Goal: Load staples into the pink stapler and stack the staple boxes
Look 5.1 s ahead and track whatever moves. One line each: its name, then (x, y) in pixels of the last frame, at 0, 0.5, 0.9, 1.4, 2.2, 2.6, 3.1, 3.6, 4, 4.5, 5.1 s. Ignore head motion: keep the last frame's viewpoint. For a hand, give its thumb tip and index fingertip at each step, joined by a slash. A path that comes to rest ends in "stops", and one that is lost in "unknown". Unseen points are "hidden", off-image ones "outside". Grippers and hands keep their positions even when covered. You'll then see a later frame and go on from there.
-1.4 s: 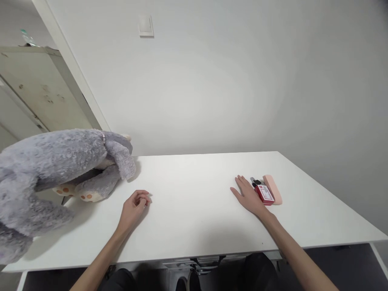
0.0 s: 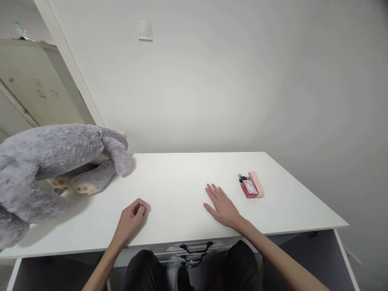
pink stapler: (257, 184) (257, 184) (257, 184) (257, 184) (257, 184) (257, 184) (257, 184) (257, 184) (257, 184) (254, 181) (239, 178)
red and white staple box: (249, 188) (249, 188) (249, 188) (249, 188) (249, 188) (249, 188) (249, 188) (249, 188) (249, 188) (249, 188) (236, 188)
black binder clips: (242, 179) (242, 179) (242, 179) (242, 179) (242, 179) (242, 179) (242, 179) (242, 179) (242, 179) (241, 180) (228, 179)
right hand: (204, 204)/(205, 188) (206, 204)/(205, 189) (206, 204)/(204, 189) (206, 203)/(205, 190) (208, 202)/(205, 190) (208, 202)/(205, 191) (208, 202)/(205, 191) (210, 203)/(206, 193) (231, 195)/(227, 181) (260, 185)/(257, 183) (242, 182)/(240, 179)

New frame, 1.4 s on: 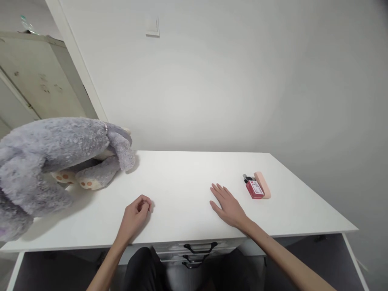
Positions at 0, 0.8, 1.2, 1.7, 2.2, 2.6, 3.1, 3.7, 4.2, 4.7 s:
pink stapler: (263, 185) (263, 185) (263, 185) (263, 185) (263, 185) (263, 185) (260, 182) (245, 178) (221, 180) (206, 184)
red and white staple box: (255, 189) (255, 189) (255, 189) (255, 189) (255, 189) (255, 189) (255, 189) (241, 188) (217, 192) (200, 194)
black binder clips: (248, 179) (248, 179) (248, 179) (248, 179) (248, 179) (247, 180) (247, 180) (234, 179) (209, 181) (193, 181)
left hand: (148, 206)/(150, 209) (148, 206)/(151, 210) (147, 207)/(151, 210) (148, 207)/(151, 210) (149, 209)/(153, 212) (149, 209)/(153, 213) (149, 210)/(153, 212) (149, 210)/(153, 213) (150, 210)/(154, 212) (165, 209)/(167, 203)
right hand: (212, 203)/(210, 189) (213, 201)/(210, 189) (213, 201)/(210, 190) (213, 202)/(210, 190) (215, 202)/(211, 192) (237, 195)/(233, 180) (266, 186)/(263, 184) (249, 182)/(246, 180) (224, 184)/(220, 180) (215, 185)/(210, 180)

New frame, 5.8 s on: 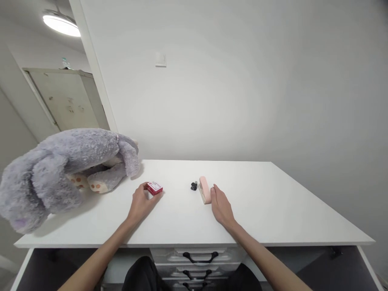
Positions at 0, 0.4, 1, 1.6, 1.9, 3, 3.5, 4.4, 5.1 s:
pink stapler: (205, 189) (205, 189) (205, 189) (205, 189) (206, 189) (203, 198) (205, 198) (209, 196) (209, 197)
red and white staple box: (155, 187) (164, 186) stops
black binder clips: (194, 186) (194, 186) (194, 186) (183, 179) (168, 181) stops
left hand: (162, 192)/(151, 184) (158, 193)/(145, 183) (167, 197)/(163, 184) (189, 190)/(191, 180) (182, 188)/(175, 175) (199, 201)/(196, 204) (200, 206)/(191, 208) (203, 204)/(208, 201) (201, 205)/(205, 205)
right hand: (213, 190)/(214, 185) (213, 190)/(214, 186) (213, 189)/(213, 186) (212, 190)/(211, 186) (205, 196)/(210, 185) (203, 203)/(202, 197) (203, 202)/(204, 200) (209, 194)/(206, 197) (209, 195)/(205, 196)

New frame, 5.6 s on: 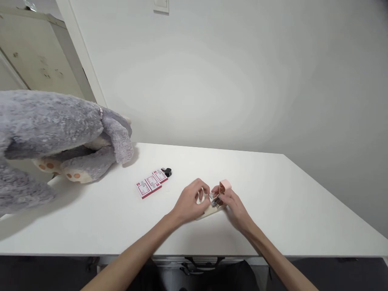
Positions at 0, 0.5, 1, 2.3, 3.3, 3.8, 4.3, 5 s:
pink stapler: (218, 199) (214, 201) (212, 195) (174, 168) stops
red and white staple box: (144, 188) (144, 188) (144, 188) (144, 188) (144, 188) (147, 191) (146, 193) (178, 199)
left hand: (205, 197)/(208, 195) (180, 173)/(178, 179) (178, 172)/(177, 180) (174, 174)/(178, 179) (175, 183)/(183, 186) (150, 196)/(151, 188) (150, 205)/(138, 187) (180, 212)/(172, 195)
right hand: (220, 194)/(215, 194) (217, 195)/(213, 196) (212, 197)/(209, 188) (191, 170)/(188, 166) (183, 197)/(183, 197) (186, 199)/(186, 197) (182, 204)/(181, 203) (184, 205)/(181, 200)

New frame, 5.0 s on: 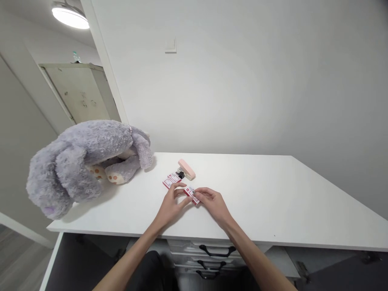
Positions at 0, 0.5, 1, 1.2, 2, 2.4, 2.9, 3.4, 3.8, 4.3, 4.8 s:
red and white staple box: (192, 194) (190, 194) (188, 193) (187, 191) (187, 190) (192, 193) (191, 194) (190, 194) (190, 195) (189, 197) (172, 195)
left hand: (193, 200)/(186, 187) (188, 193)/(184, 190) (187, 191)/(184, 190) (186, 190)/(180, 188) (186, 191)/(181, 186) (192, 199)/(188, 192) (192, 200)/(189, 191) (191, 200)/(189, 191) (191, 201)/(189, 192) (192, 202)/(188, 194) (171, 198)/(169, 189)
right hand: (196, 194)/(194, 193) (198, 192)/(197, 192) (199, 190)/(198, 189) (199, 191)/(199, 190) (202, 189)/(200, 186) (209, 186)/(202, 184) (209, 186)/(201, 183) (202, 190)/(199, 183) (202, 190)/(199, 183) (198, 191)/(192, 185) (201, 190)/(197, 187)

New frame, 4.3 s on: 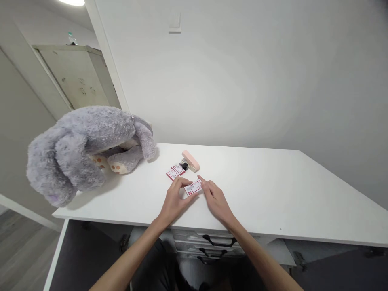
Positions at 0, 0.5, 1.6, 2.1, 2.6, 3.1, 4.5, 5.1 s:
red and white staple box: (193, 188) (175, 186) (166, 182) stops
left hand: (196, 193)/(192, 185) (175, 188)/(173, 179) (183, 192)/(183, 198) (182, 193)/(182, 199) (181, 195)/(184, 200) stops
right hand: (203, 183)/(196, 176) (206, 182)/(201, 178) (233, 194)/(230, 197) (237, 193)/(233, 196) stops

